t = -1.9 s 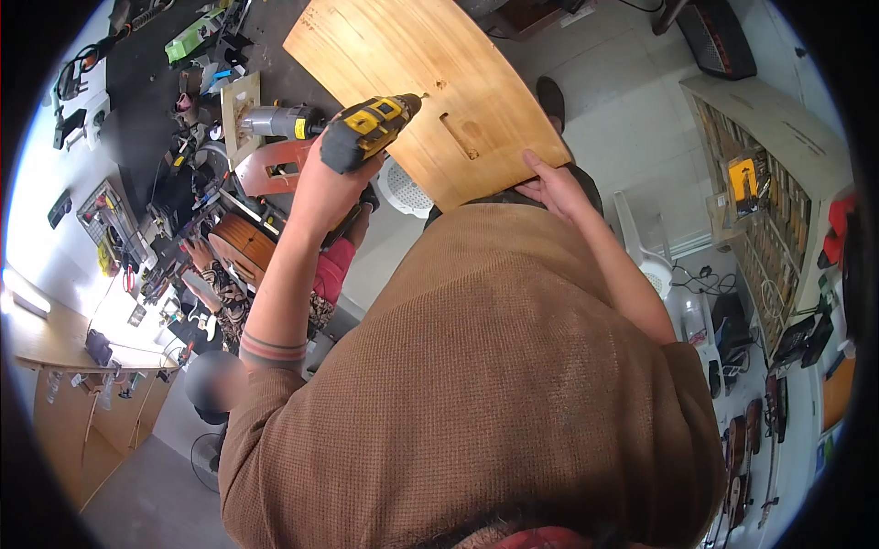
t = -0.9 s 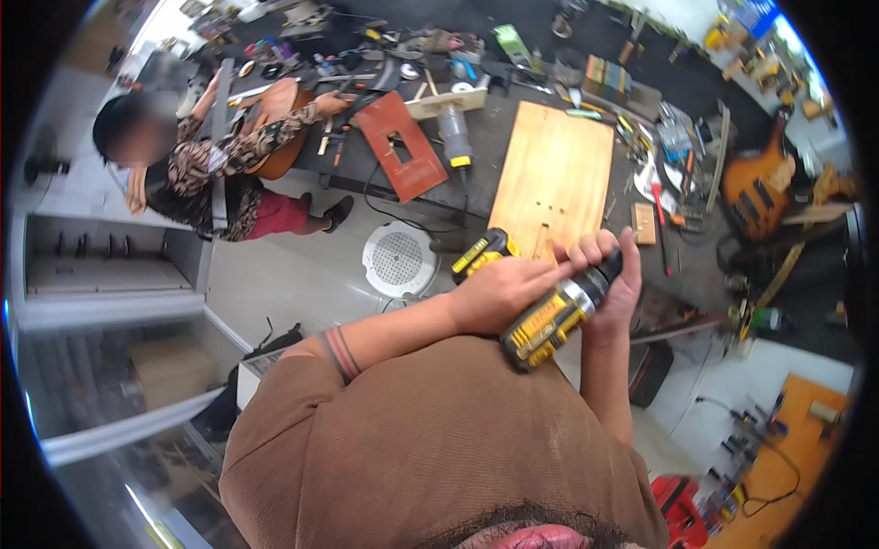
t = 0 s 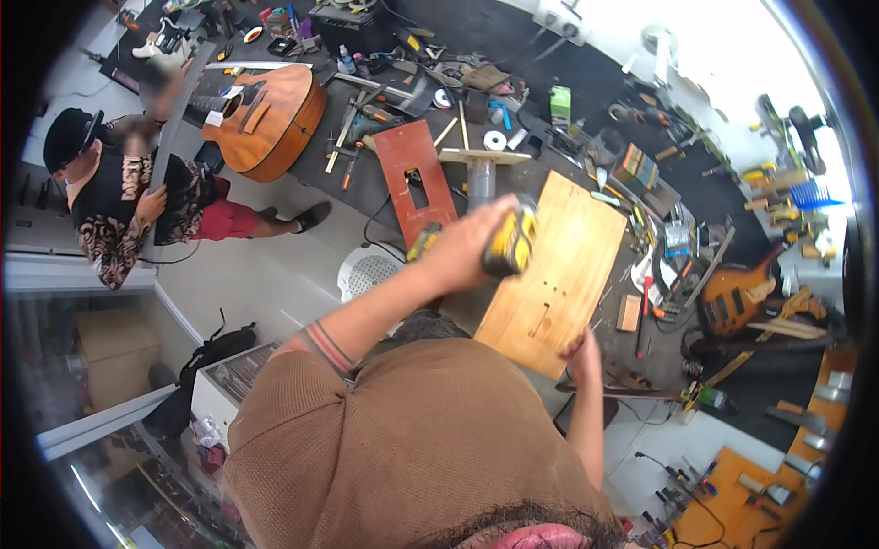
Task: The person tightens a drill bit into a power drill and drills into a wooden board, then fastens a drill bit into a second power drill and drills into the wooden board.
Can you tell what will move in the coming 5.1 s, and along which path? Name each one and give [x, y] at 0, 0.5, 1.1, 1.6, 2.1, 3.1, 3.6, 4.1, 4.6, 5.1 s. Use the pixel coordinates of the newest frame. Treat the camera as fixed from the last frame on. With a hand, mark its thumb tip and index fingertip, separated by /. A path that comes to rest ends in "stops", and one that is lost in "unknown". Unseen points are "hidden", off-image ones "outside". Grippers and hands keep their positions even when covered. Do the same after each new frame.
yellow and black cordless drill: [503, 242] [486, 136] [480, 130] stops
teal cordless drill: [365, 125] [365, 125] [365, 125] [365, 125] [354, 118] [426, 143] [418, 148] [491, 290] [587, 408] [602, 454]
thin metal drill bit: [602, 324] [543, 319] [536, 252] [394, 95] [389, 91] [513, 100] [585, 184] [607, 365] [704, 371] [711, 408]
metal bar clamp with orange and black handle: [345, 130] [345, 130] [345, 130] [351, 119] [359, 117] [373, 121] [370, 133] stops
left hand: [506, 262]/[518, 194] [478, 132]/[507, 123] [358, 113]/[356, 102] [338, 135]/[339, 138] [343, 136]/[348, 137] [351, 145]/[350, 141] [421, 159]/[459, 136] [532, 351]/[538, 327] [611, 447]/[629, 413] [597, 449]/[624, 459]
right hand: [588, 323]/[579, 340] [541, 327]/[533, 340] [514, 264]/[524, 271] [386, 127]/[398, 108] [374, 119]/[392, 105] [469, 142]/[499, 127] [492, 202]/[539, 193] [605, 369]/[587, 375] [700, 372]/[679, 381] [700, 413]/[681, 419]

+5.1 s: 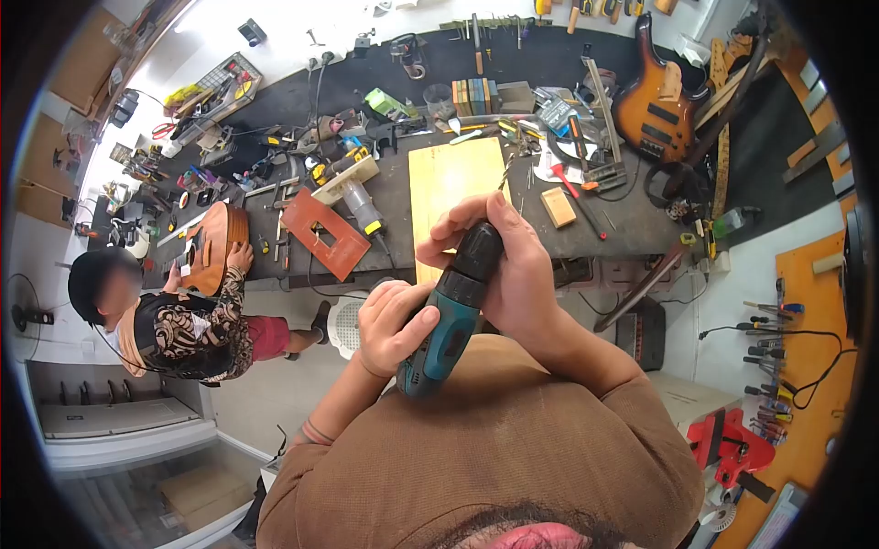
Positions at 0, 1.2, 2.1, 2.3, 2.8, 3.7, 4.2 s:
teal cordless drill: [449, 318] [462, 342] [451, 336] [416, 274] [408, 246] [433, 268] [442, 272]
thin metal drill bit: [505, 174] [504, 235] [501, 213] [467, 212] [455, 239] [476, 265] [480, 266]
left hand: [440, 316]/[443, 303] [451, 341]/[461, 336] [450, 328]/[441, 285] [428, 297]/[416, 241] [421, 257]/[425, 229] [444, 278]/[451, 257] [447, 280]/[463, 257]
right hand: [506, 193]/[454, 213] [506, 249]/[466, 264] [474, 224]/[473, 262] [475, 243]/[467, 244] [507, 283]/[503, 302] [507, 320]/[504, 334] [507, 320]/[505, 337]

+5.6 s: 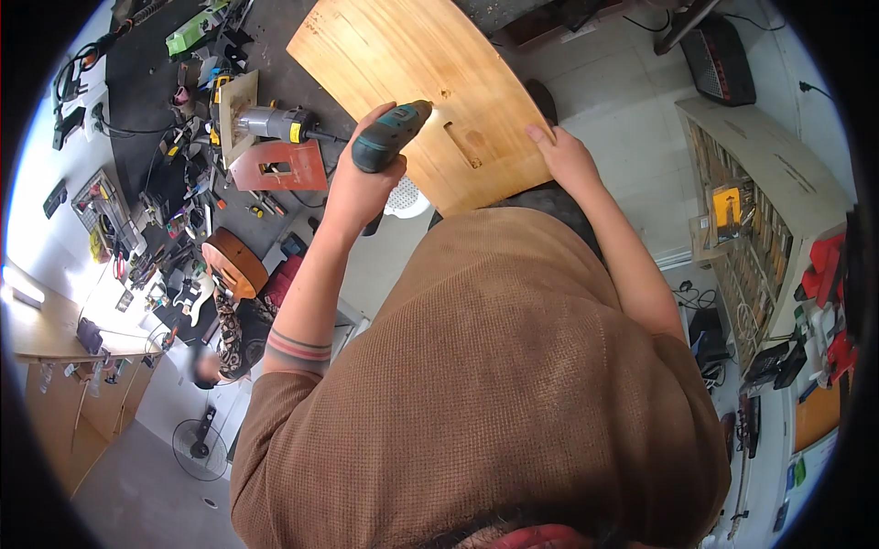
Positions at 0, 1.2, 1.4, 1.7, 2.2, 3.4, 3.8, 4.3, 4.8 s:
teal cordless drill: [389, 136] [385, 132] [384, 132] [381, 134] [352, 184] [379, 217] [381, 220] [366, 212] [336, 173]
thin metal drill bit: [434, 103] [436, 101] [435, 101] [432, 100] [392, 80] [351, 95] [352, 98] [359, 106] [384, 131]
left hand: [399, 163]/[393, 116] [401, 157]/[392, 110] [403, 156]/[389, 107] [397, 160]/[387, 112] [360, 204]/[336, 140] [391, 220]/[347, 190] [393, 223]/[352, 193] [380, 217]/[336, 182] [357, 195]/[340, 144]
right hand: [527, 126]/[547, 142] [522, 138]/[550, 139] [519, 155]/[550, 137] [517, 152]/[548, 136] [521, 135]/[552, 111] [374, 214]/[377, 198] [373, 214]/[378, 201] [385, 190]/[385, 180] [514, 133]/[536, 115]

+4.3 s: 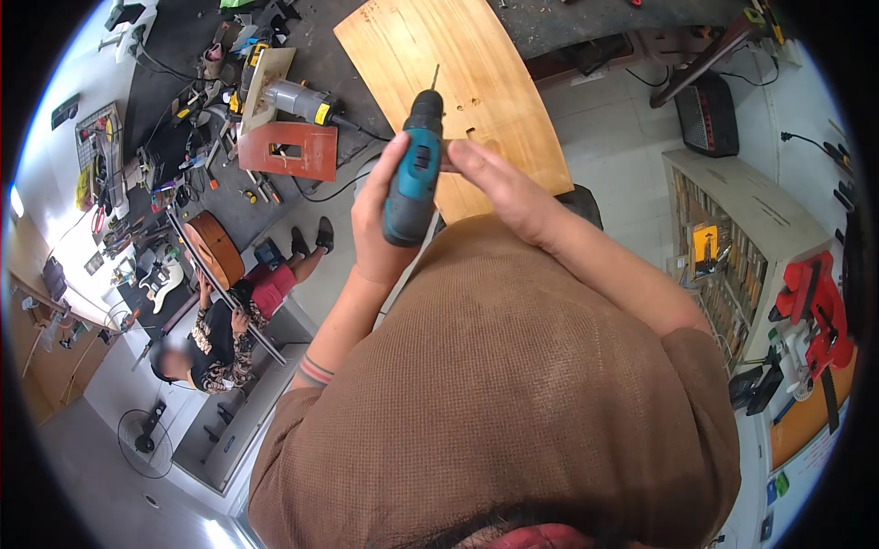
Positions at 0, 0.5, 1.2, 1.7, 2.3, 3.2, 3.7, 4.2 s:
teal cordless drill: [415, 174] [378, 143] [386, 136] [400, 131] stops
thin metal drill bit: [435, 77] [434, 114] [436, 113] [442, 111] [446, 111] stops
left hand: [422, 186]/[398, 136] [395, 168]/[386, 119] [398, 157]/[393, 113] [406, 153]/[410, 112] [407, 155]/[412, 111] stops
right hand: [447, 151]/[434, 152] [531, 149]/[549, 139] [532, 147]/[549, 141] [533, 143]/[551, 148] stops

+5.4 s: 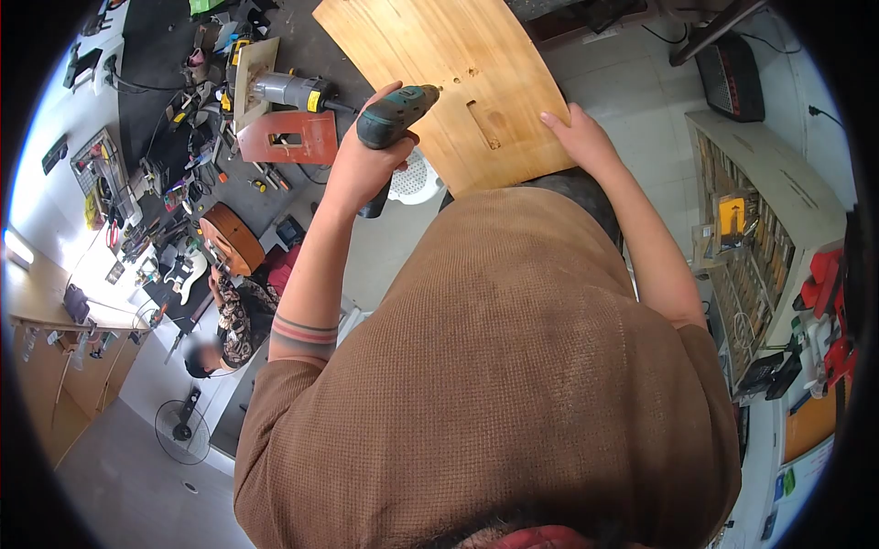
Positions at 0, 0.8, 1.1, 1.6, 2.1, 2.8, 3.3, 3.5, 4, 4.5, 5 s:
teal cordless drill: [393, 117] [393, 113] [392, 113] [394, 114] [395, 113] [395, 114] [395, 113] [395, 112] [395, 112] [406, 107] [406, 105]
left hand: [410, 142]/[402, 91] [410, 139]/[405, 91] [410, 140]/[406, 91] [409, 139]/[406, 92] [409, 138]/[404, 88] [410, 138]/[404, 88] [416, 137]/[405, 90] [416, 136]/[405, 90] [413, 139]/[406, 92] [421, 133]/[415, 89] [422, 129]/[414, 85]

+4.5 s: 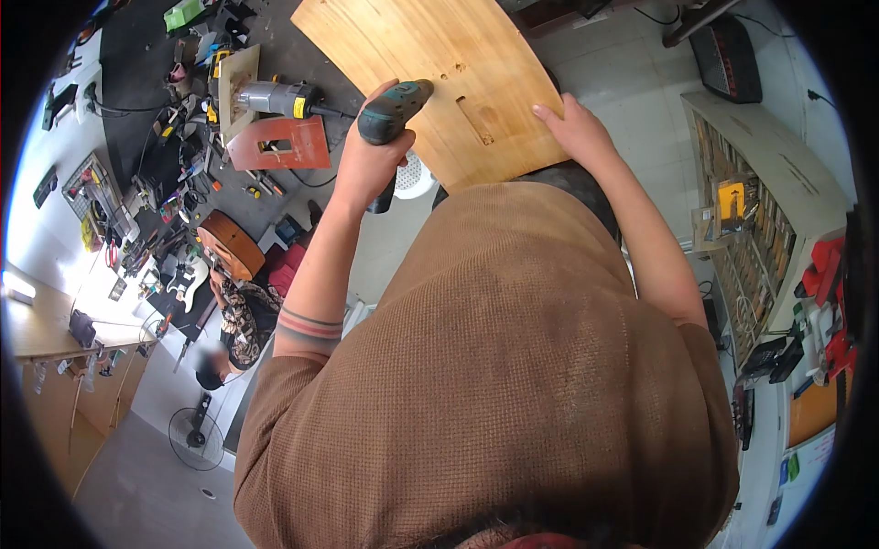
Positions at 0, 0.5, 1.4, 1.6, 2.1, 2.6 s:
left hand: [409, 137]/[400, 92] [409, 134]/[399, 88] [409, 135]/[407, 114] [409, 132]/[407, 107] [406, 136]/[404, 112] [407, 138]/[402, 115]
right hand: [534, 107]/[560, 112] [530, 121]/[560, 111] stops

